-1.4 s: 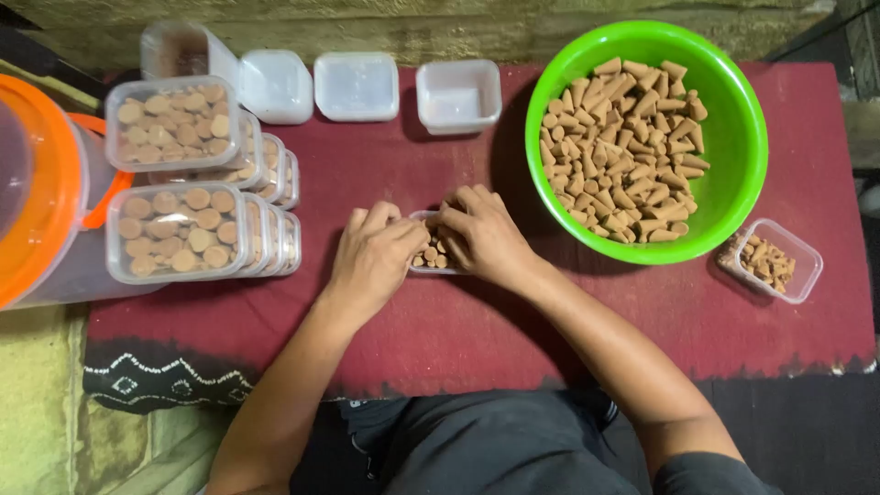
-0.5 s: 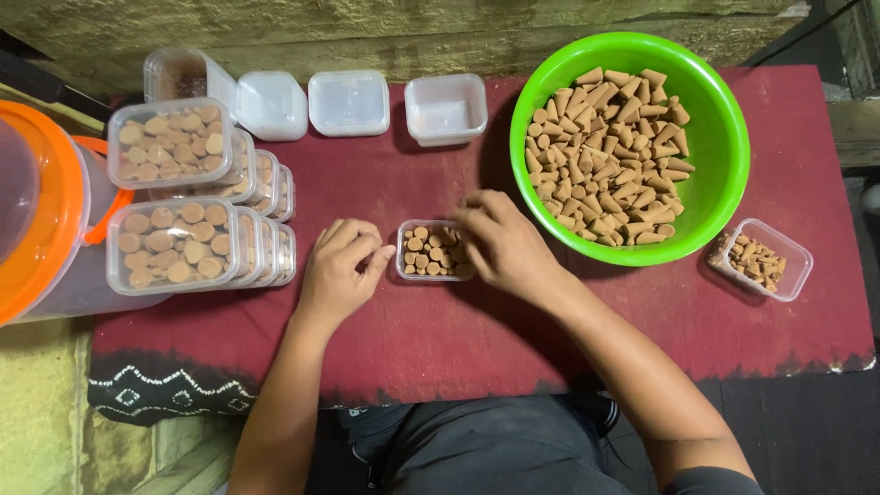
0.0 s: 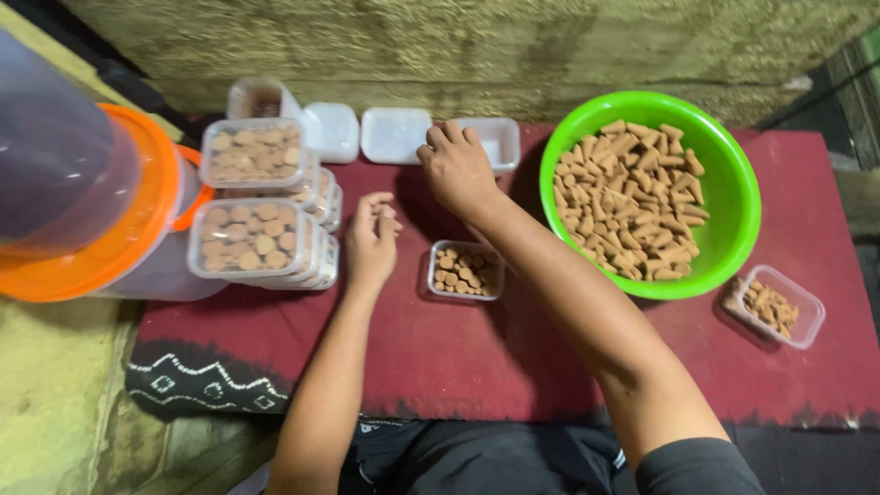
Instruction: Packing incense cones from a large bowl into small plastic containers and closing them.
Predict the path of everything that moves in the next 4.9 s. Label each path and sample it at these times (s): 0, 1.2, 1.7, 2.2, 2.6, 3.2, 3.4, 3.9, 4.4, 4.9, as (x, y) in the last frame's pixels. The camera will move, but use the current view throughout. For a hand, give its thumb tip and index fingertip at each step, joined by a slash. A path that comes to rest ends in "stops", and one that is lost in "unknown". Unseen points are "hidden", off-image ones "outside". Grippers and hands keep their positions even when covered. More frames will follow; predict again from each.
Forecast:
left hand: (383, 214)/(387, 199) (372, 207)/(386, 234) (512, 229)/(497, 238) (571, 197)/(569, 189) (481, 218)/(487, 217) (438, 303)/(441, 275) (442, 299)/(440, 267) (442, 292)/(437, 261) (444, 291)/(447, 264) (447, 290)/(452, 272)
right hand: (429, 155)/(431, 158) (480, 193)/(489, 187) (640, 243)/(654, 240) (572, 204)/(580, 192) (615, 202)/(619, 178) (464, 269)/(464, 257) (459, 267)/(461, 257) (447, 270)/(453, 272) (472, 261)/(461, 265) (518, 282)/(506, 264)

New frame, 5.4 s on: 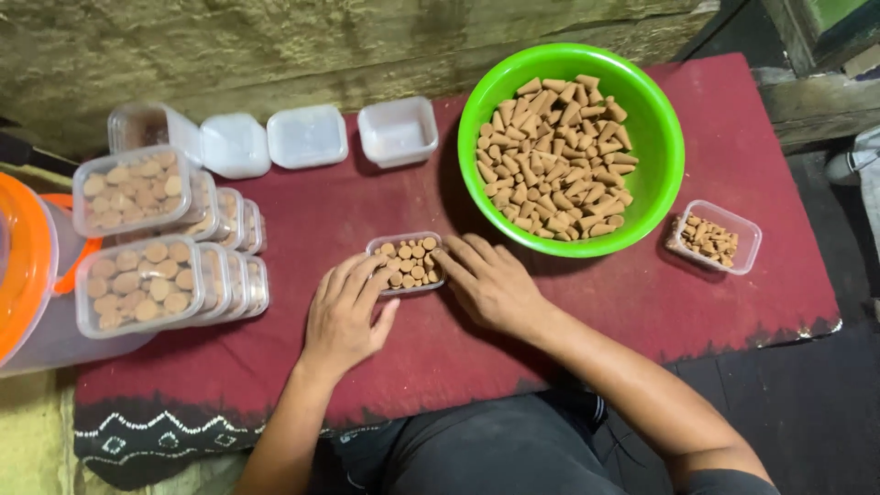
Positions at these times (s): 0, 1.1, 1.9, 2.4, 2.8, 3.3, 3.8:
brown incense cone: hidden hidden (411, 269) (398, 274) (389, 279) hidden hidden
left hand: (396, 298)/(393, 268) (411, 295)/(383, 224) (406, 299)/(379, 227) (394, 301)/(382, 247) (386, 304)/(379, 255) (388, 280)/(383, 232) (401, 266)/(392, 224)
right hand: (451, 280)/(437, 254) (533, 159)/(539, 167) (414, 283)/(410, 268) (398, 277)/(388, 277) (410, 274)/(408, 267) (423, 287)/(421, 220) (426, 263)/(413, 217)

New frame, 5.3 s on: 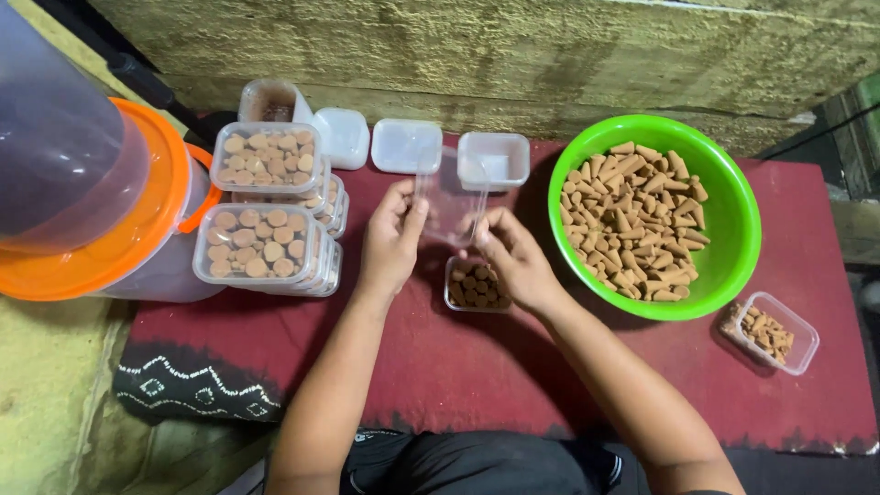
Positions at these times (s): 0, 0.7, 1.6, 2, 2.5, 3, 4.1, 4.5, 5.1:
clear plastic container filled with incense cones: (477, 285) (477, 285) (480, 282) (485, 286) (485, 287) (480, 249) (490, 288) (495, 267) (486, 269)
clear plastic lid: (451, 197) (497, 260) (482, 279) (487, 281) (486, 285) (481, 246) (490, 285) (495, 265) (487, 265)
left hand: (420, 200)/(428, 184) (456, 261)/(465, 227) (450, 263)/(478, 248) (472, 295)/(478, 243) (469, 326)/(475, 247) (447, 225)/(465, 200) (461, 252)/(483, 254) (449, 253)/(474, 231) (440, 240)/(463, 245)
right hand: (477, 235)/(471, 236) (513, 277)/(529, 230) (515, 265)/(492, 249) (499, 269)/(489, 241) (493, 331)/(508, 248) (501, 288)/(519, 217) (530, 259)/(502, 238) (525, 256)/(502, 239) (474, 307)/(522, 224)

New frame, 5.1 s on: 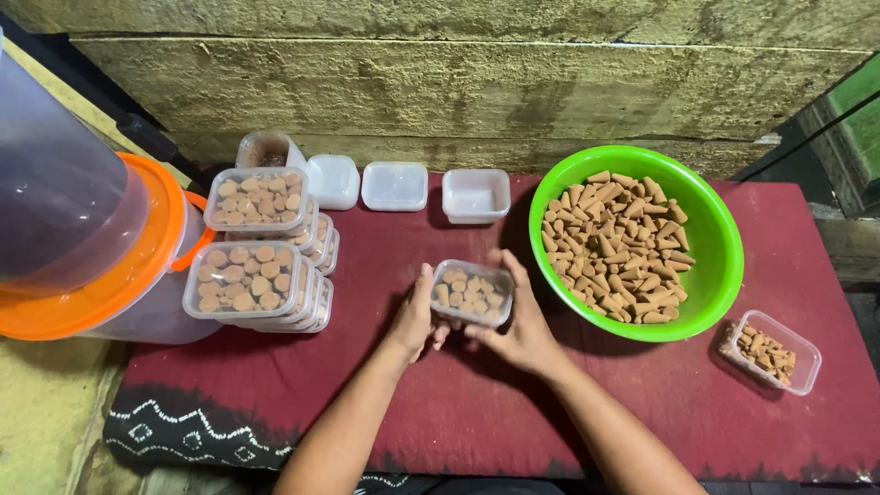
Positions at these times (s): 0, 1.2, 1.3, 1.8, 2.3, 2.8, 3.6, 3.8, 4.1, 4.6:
clear plastic container filled with incense cones: (472, 296) (476, 298) (477, 299) (478, 294) (463, 285) (462, 295) (263, 349) (206, 220) (235, 188) (240, 183)
clear plastic lid: (472, 292) (475, 280) (476, 281) (479, 283) (463, 282) (461, 291) (263, 346) (205, 214) (233, 181) (238, 176)
left hand: (425, 269)/(451, 274) (474, 326)/(459, 269) (473, 326)/(460, 271) (453, 337)/(456, 265) (447, 281)/(450, 245) (447, 323)/(420, 267) (241, 403)/(203, 335) (175, 275)/(137, 212) (207, 232)/(196, 186) (201, 222)/(187, 168)
right hand: (460, 333)/(502, 249) (481, 325)/(493, 282) (480, 326)/(493, 282) (490, 310)/(492, 293) (476, 319)/(499, 247) (480, 325)/(492, 276) (304, 395)/(295, 329) (249, 266)/(242, 201) (273, 221)/(250, 166) (276, 220)/(255, 150)

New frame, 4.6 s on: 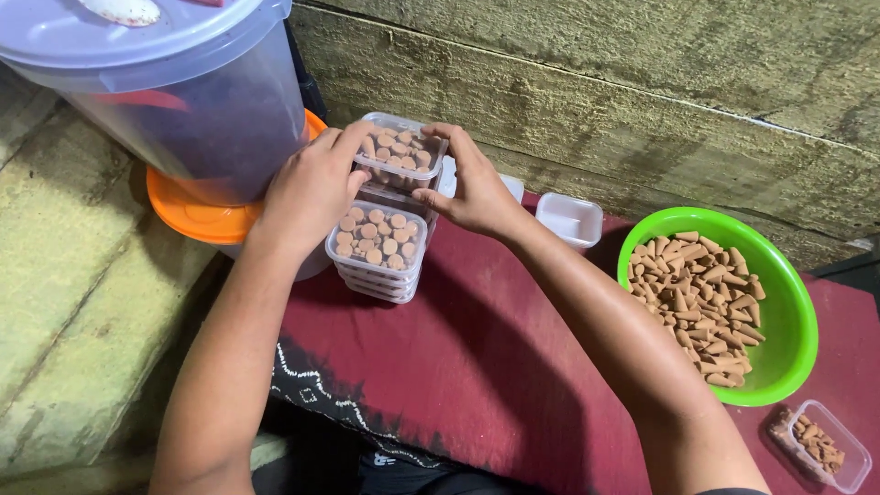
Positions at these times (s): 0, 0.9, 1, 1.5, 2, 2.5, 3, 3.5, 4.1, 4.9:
empty clear plastic container: (569, 220) (569, 220) (569, 220) (569, 220) (569, 220) (569, 220) (569, 220) (569, 220) (569, 219) (630, 266)
left hand: (361, 177)/(370, 129) (479, 401)/(440, 407) (470, 364)/(474, 376) (647, 308)/(659, 300) (624, 267)/(658, 227) (628, 263)/(658, 240) (713, 315)/(723, 304) (554, 241)/(578, 236) (553, 242)/(570, 175) (599, 294)/(613, 257)
right hand: (417, 193)/(424, 130) (560, 372)/(582, 388) (588, 377)/(583, 381) (711, 293)/(730, 271) (665, 324)/(664, 300) (673, 296)/(662, 255) (762, 313)/(760, 305) (725, 268)/(721, 243) (567, 241)/(573, 245) (646, 292)/(648, 265)

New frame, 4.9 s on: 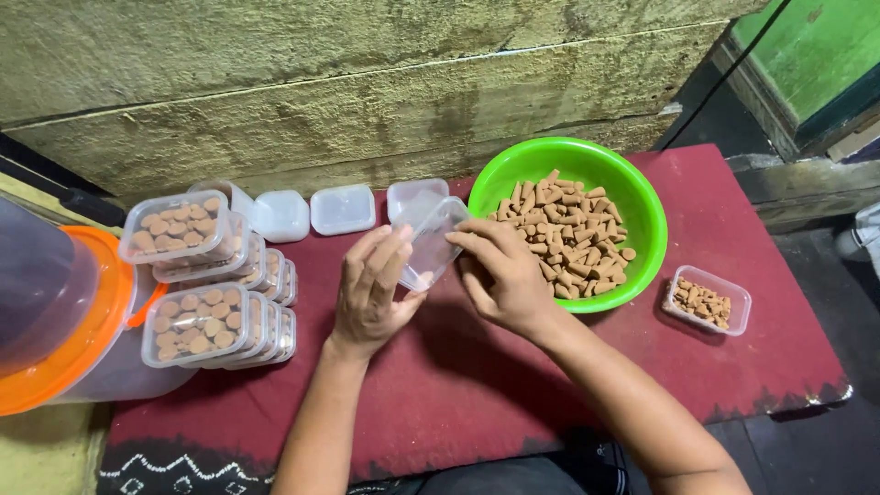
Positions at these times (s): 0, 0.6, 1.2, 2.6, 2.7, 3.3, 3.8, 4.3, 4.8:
empty clear plastic container: (432, 243) (428, 256) (428, 287) (423, 301) (427, 305) (430, 304) (429, 305) (441, 312) (426, 313)
left hand: (433, 275)/(412, 243) (410, 284)/(410, 255) (428, 321)/(395, 274) (387, 286)/(417, 256) (391, 290)/(422, 260) (386, 283)/(428, 255) (395, 295)/(421, 261) (404, 298)/(436, 265) (386, 295)/(424, 267)
right hand: (464, 258)/(446, 235) (444, 318)/(407, 282) (472, 288)/(472, 220) (442, 322)/(431, 301) (441, 332)/(429, 307) (434, 310)/(433, 311) (459, 309)/(439, 280) (439, 335)/(437, 304) (464, 352)/(423, 317)

